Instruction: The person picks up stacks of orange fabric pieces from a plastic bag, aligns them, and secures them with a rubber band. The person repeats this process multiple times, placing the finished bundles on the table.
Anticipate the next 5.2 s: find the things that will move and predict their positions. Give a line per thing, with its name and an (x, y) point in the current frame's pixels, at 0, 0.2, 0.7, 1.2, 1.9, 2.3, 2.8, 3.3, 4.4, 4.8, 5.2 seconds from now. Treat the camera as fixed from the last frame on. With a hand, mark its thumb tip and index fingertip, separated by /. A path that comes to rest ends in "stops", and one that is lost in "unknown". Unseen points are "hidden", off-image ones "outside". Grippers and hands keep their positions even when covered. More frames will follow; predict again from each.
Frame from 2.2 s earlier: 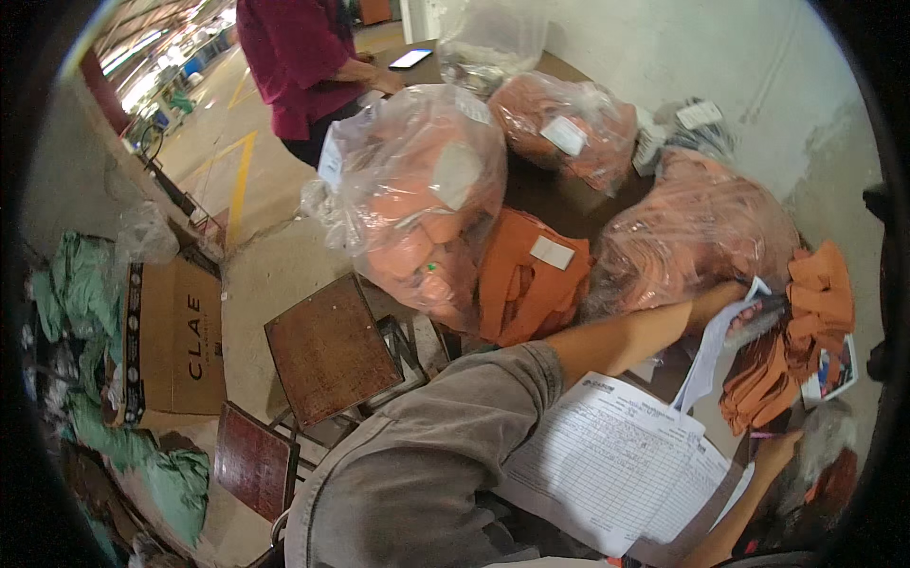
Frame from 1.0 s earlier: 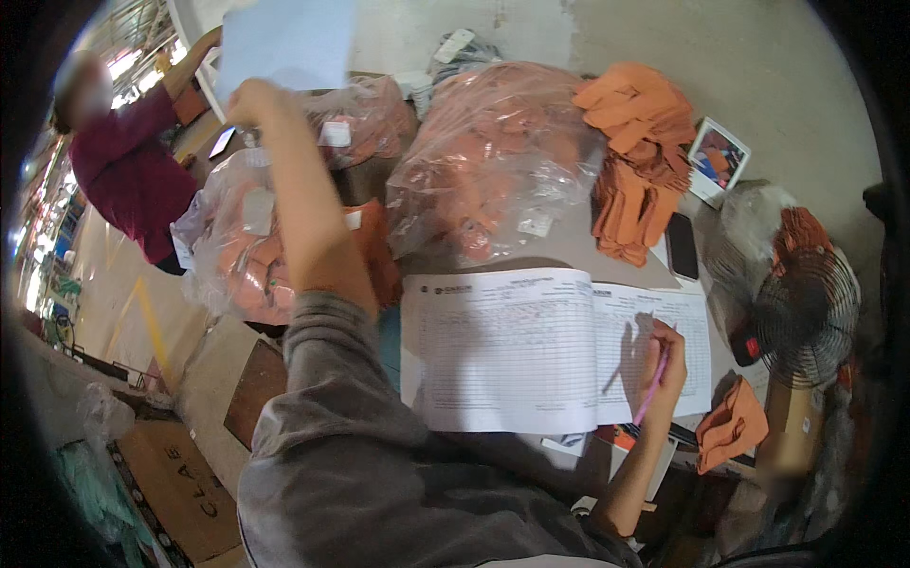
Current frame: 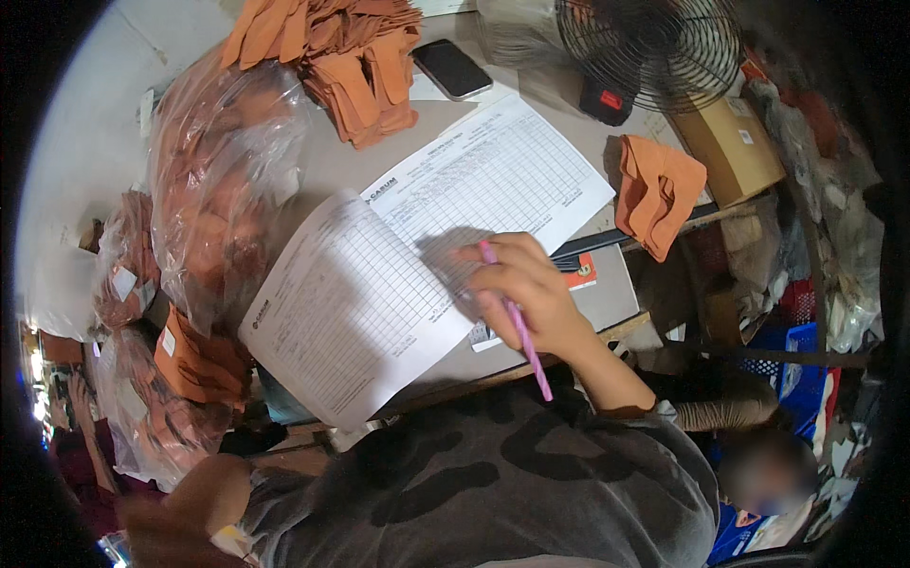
pink pen: (518, 321) (523, 319) (515, 314) (475, 368) (479, 378) (516, 278) (456, 213) stops
large clear plastic bag of orange fabric pieces: (227, 185) (227, 185) (227, 185) (227, 185) (227, 185) (227, 185) (225, 172) (230, 159) (213, 172) stops
rubber-banded bundle of orange fabric pieces: hidden hidden hidden hidden hidden hidden (205, 236) (227, 233) (220, 179) (349, 147) (368, 107)
left hand: (118, 382)/(99, 318) (448, 542)/(488, 460) outside/(342, 559) (244, 382)/(247, 360) (455, 424)/(474, 422) (364, 342)/(360, 309) (173, 263)/(165, 210) (203, 256)/(203, 211) (129, 153)/(167, 116) (251, 117)/(275, 111) (360, 167)/(299, 56)
right hand: (473, 303)/(471, 292) (505, 285)/(501, 278) (512, 278)/(510, 255) (465, 358)/(452, 330) (462, 358)/(459, 336) (537, 225)/(532, 206) (557, 184)/(533, 155) (546, 183)/(533, 157) (407, 179)/(391, 20) (372, 139)/(375, 61) (381, 84)/(389, 55)

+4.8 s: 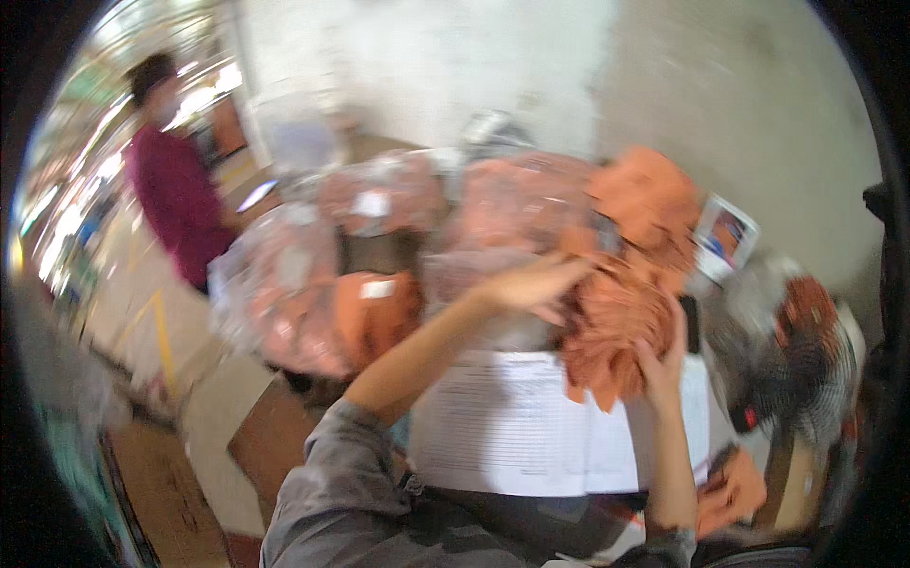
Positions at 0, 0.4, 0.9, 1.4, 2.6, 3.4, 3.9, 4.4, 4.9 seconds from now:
open white logbook: (555, 423) (555, 423) (555, 423) (573, 415) (577, 432) stops
rubber-banded bundle of orange fabric pieces: (614, 329) (643, 317) (612, 313) (612, 311) (600, 309) (630, 314) (629, 317) (628, 319) (635, 324)
left hand: (592, 256)/(590, 256) (616, 351)/(642, 250) (598, 323)/(601, 262) (600, 311)/(603, 259) (594, 310)/(600, 260) (610, 289)/(619, 261) (612, 313)/(626, 273) (608, 300)/(626, 273) (622, 326)/(643, 288)
right hand: (632, 340)/(664, 289) (659, 310)/(669, 289) (728, 284)/(712, 296) (666, 483)/(681, 478) (650, 437)/(675, 415) (648, 324)/(676, 289) (650, 326)/(683, 285) (665, 319)/(687, 288) (655, 335)/(654, 314)

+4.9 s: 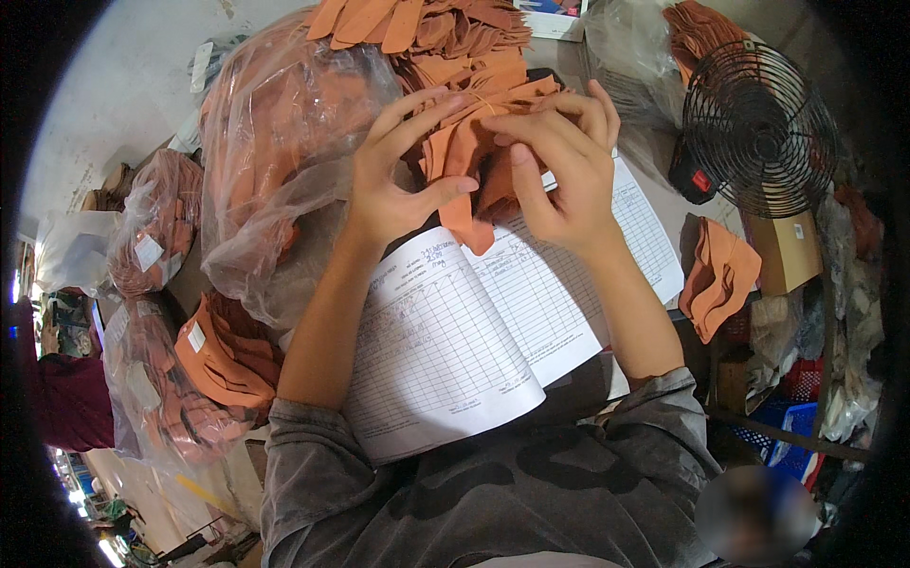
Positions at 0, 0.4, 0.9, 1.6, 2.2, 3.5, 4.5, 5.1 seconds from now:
rubber-banded bundle of orange fabric pieces: (476, 153) (480, 151) (480, 147) (500, 120) (518, 168) (570, 308) (555, 294) (546, 291)
left hand: (461, 165)/(456, 101) (470, 171)/(464, 105) (459, 177)/(446, 109) (443, 161)/(427, 81) (493, 146)/(483, 82) (567, 301)/(547, 238) (525, 287)/(501, 227) (512, 274)/(479, 216)
right hand: (514, 153)/(494, 127) (476, 169)/(493, 137) (475, 170)/(482, 148) (460, 174)/(475, 161) (596, 157)/(594, 143) (607, 318)/(619, 312) (610, 304)/(609, 303) (608, 292)/(605, 284)

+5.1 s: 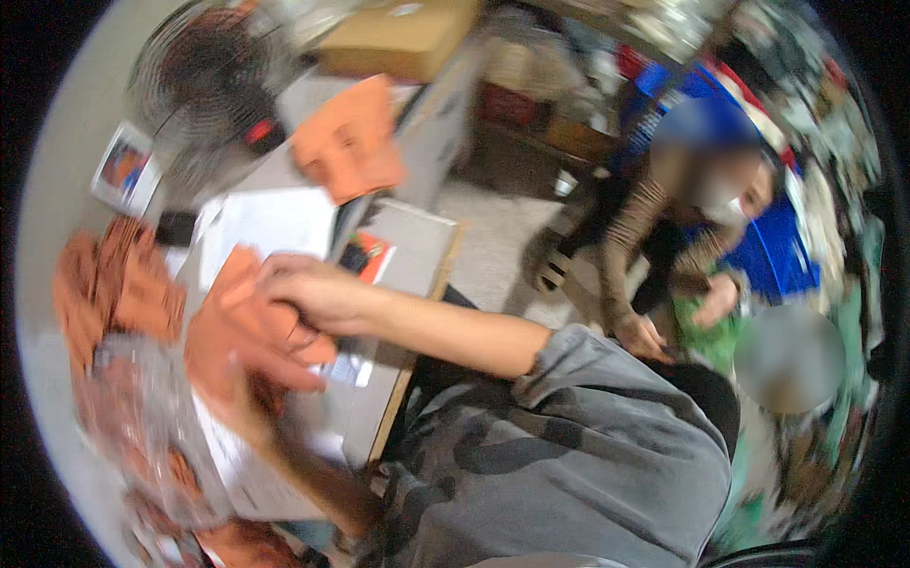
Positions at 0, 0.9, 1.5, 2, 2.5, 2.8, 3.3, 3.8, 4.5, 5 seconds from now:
rubber-banded bundle of orange fabric pieces: (253, 334) (249, 336) (249, 335) (248, 335) (240, 337) (242, 341) (241, 339) (237, 341) stops
left hand: (231, 353)/(202, 344) (255, 361)/(205, 343) (254, 359)/(209, 345) (249, 359)/(205, 345) (242, 361)/(203, 345) (247, 364)/(206, 347) (251, 367)/(203, 348) (250, 369)/(206, 351) (241, 369)/(207, 355) (240, 369)/(207, 354)
right hand: (261, 291)/(255, 289) (287, 303)/(271, 303) (275, 300)/(262, 285) (280, 301)/(264, 308) (253, 338)/(247, 317) (257, 328)/(250, 312) (259, 351)/(252, 313) (271, 347)/(253, 319) (278, 314)/(246, 289) (267, 327)/(239, 300)

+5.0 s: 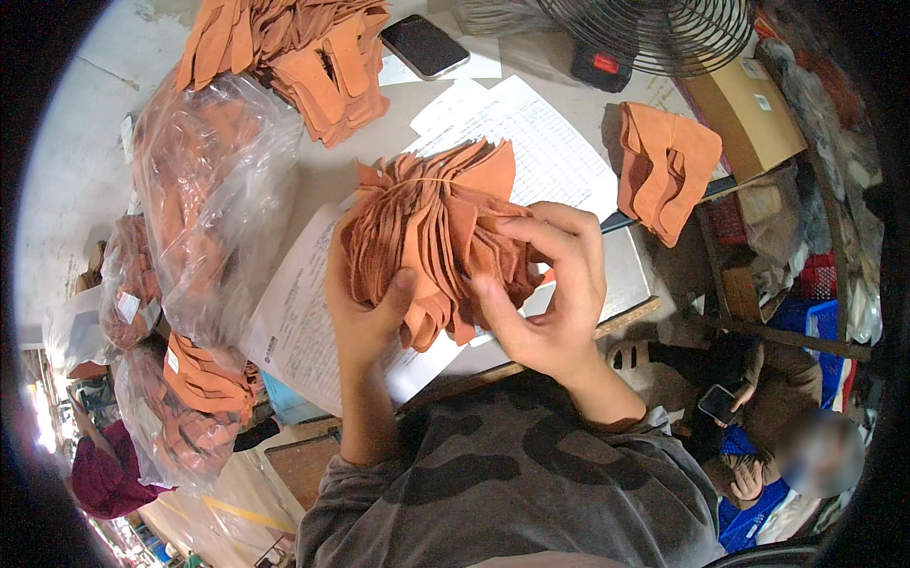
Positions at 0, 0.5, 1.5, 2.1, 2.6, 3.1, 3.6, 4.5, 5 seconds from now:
left hand: (412, 266)/(367, 201) (414, 263)/(369, 201) (422, 243)/(386, 193) (408, 239)/(377, 199) (391, 233)/(368, 205) (390, 233)/(376, 203) (392, 234)/(380, 202) (396, 239)/(380, 203) (375, 235)/(378, 200)
right hand: (497, 268)/(505, 224) (449, 271)/(490, 224) (482, 233)/(499, 208) (483, 231)/(489, 208) (456, 216)/(485, 190) (472, 215)/(477, 197) (476, 222)/(478, 212) (458, 248)/(464, 216) (462, 238)/(458, 212)

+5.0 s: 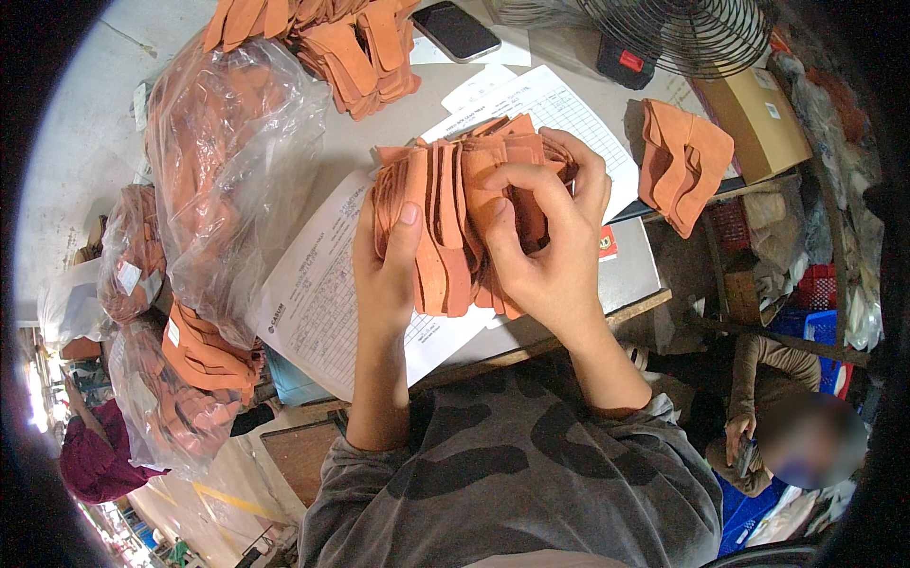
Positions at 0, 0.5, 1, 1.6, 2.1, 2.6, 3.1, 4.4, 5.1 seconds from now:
rubber-banded bundle of orange fabric pieces: (462, 213) (461, 210) (465, 206) (467, 211) (464, 215) (466, 215) (461, 211) (462, 207) (486, 214)
left hand: (408, 203)/(409, 171) (412, 202)/(409, 170) (434, 216)/(411, 171) (408, 217)/(416, 174) (402, 214)/(418, 175) (394, 215)/(420, 176) (433, 232)/(425, 178) (456, 249)/(426, 174) (419, 228)/(442, 194)
right hand: (497, 210)/(496, 183) (475, 213)/(504, 179) (462, 205)/(503, 183) (472, 205)/(490, 180) (477, 208)/(491, 176) (492, 208)/(488, 189) (453, 214)/(491, 190) (490, 234)/(444, 190) (479, 233)/(506, 211)

